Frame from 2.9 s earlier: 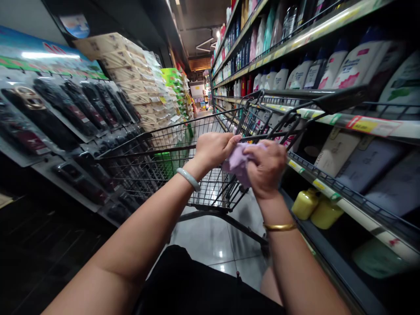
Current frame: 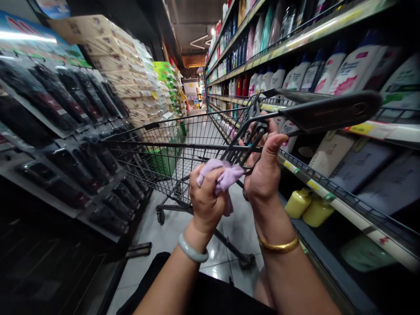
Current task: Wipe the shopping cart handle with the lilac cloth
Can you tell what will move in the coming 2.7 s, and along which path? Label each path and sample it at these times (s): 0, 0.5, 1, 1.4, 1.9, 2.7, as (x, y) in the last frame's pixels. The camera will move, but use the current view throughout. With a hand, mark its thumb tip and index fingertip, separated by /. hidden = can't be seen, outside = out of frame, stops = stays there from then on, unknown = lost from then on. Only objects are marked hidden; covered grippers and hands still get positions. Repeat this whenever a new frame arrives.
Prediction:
lilac cloth: (222, 178) (203, 185) (186, 183) (178, 186) (180, 194) (179, 191)
black wire shopping cart: (203, 153) (180, 158) (155, 164) (151, 163) (148, 164) (167, 159)
left hand: (221, 183)/(222, 173) (202, 188)/(201, 180) (189, 183)/(185, 177) (181, 181)/(176, 177) (177, 183)/(173, 182) (178, 182)/(175, 179)

